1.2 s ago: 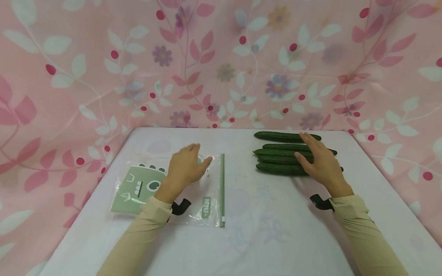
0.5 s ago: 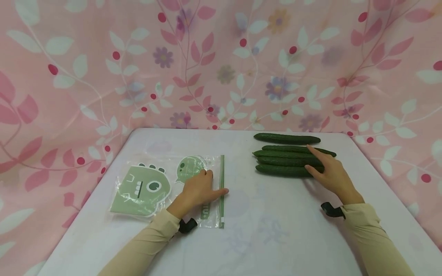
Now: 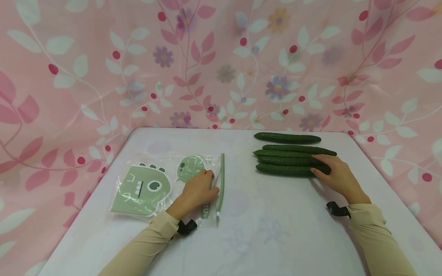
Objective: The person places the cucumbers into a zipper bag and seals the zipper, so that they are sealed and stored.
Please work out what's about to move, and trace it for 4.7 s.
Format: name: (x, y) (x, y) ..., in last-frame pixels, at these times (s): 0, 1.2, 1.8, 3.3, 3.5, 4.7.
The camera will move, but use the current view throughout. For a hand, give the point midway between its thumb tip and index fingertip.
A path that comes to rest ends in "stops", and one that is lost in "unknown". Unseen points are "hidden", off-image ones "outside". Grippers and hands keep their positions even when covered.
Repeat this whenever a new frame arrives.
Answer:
left hand: (213, 185) (214, 184) (212, 181) (209, 178) (206, 177) (204, 165)
right hand: (311, 164) (318, 172) (294, 164) (219, 181) (220, 181) (223, 177)

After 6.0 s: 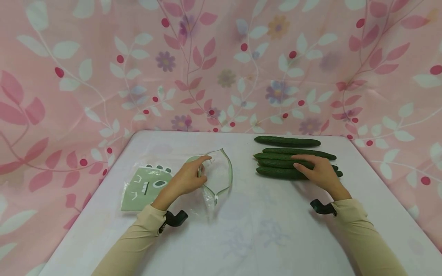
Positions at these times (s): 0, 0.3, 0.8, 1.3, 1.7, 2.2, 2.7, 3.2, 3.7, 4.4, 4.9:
dark green cucumber: (299, 175) (299, 175) (299, 174) (299, 176) (299, 176) (298, 174) (288, 166) (262, 166) (252, 172) (235, 169) (225, 170)
left hand: (207, 168) (206, 167) (206, 167) (207, 168) (208, 168) (207, 168) (207, 168) (207, 168) (207, 167) (213, 171) (216, 172)
right hand: (293, 162) (310, 164) (317, 175) (318, 179) (317, 178) (317, 176) (308, 169) (284, 167) (272, 172) (255, 172) (242, 174)

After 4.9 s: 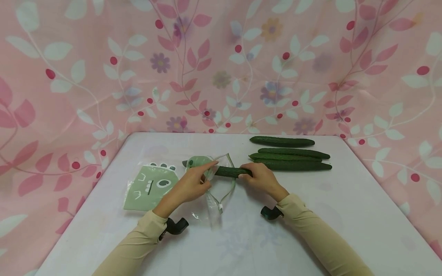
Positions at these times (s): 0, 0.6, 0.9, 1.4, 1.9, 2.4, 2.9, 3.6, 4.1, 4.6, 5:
dark green cucumber: (221, 171) (223, 176) (223, 176) (223, 176) (216, 171) (208, 169) (204, 169) (198, 167) (198, 167) (198, 167) (194, 166)
right hand: (237, 174) (238, 178) (247, 179) (248, 179) (240, 177) (231, 174) (225, 173) (221, 175) (227, 172) (234, 183) (232, 180)

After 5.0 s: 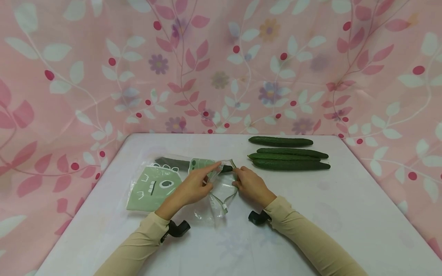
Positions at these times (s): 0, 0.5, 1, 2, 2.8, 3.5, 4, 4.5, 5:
right hand: (231, 180) (231, 178) (250, 168) (304, 159) (308, 165) (311, 168) (310, 169) (309, 167) (307, 165)

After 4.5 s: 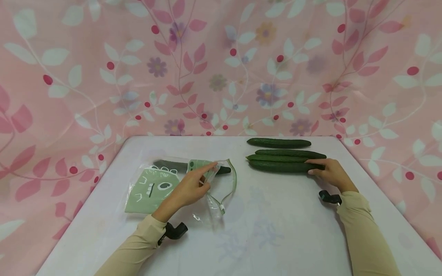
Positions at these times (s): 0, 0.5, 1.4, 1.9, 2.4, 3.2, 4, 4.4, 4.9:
dark green cucumber: (287, 167) (286, 166) (280, 160) (271, 166) (258, 174) (240, 176) (225, 176) (219, 176) (213, 175)
right hand: (307, 168) (305, 166) (301, 161) (292, 166) (280, 171) (261, 174) (247, 175) (241, 176) (235, 177)

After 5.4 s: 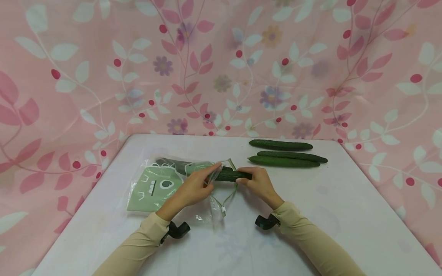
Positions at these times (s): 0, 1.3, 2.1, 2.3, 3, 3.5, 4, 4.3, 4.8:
dark green cucumber: (213, 176) (210, 179) (205, 178) (203, 177) (197, 176) stops
right hand: (235, 176) (236, 182) (230, 180) (227, 180) (219, 179) (225, 179) (232, 184) (243, 175) (285, 158)

